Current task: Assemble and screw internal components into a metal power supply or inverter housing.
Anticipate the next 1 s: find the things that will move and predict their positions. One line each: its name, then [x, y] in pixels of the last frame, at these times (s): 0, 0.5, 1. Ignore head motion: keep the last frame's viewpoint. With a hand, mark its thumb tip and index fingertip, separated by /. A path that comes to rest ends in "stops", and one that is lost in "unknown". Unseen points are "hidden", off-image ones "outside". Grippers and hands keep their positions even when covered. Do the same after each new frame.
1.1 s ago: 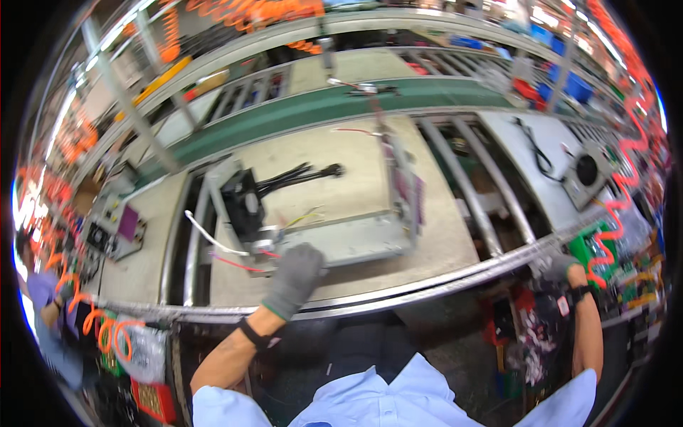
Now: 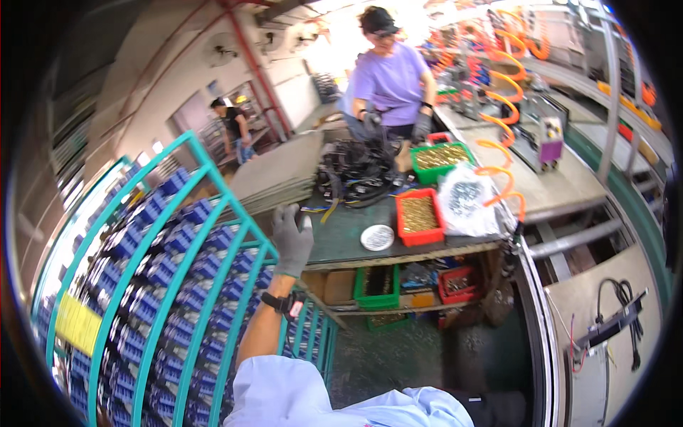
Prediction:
left hand: [305, 221]/[294, 207] [91, 232]/[71, 226] [52, 285]/[49, 284]

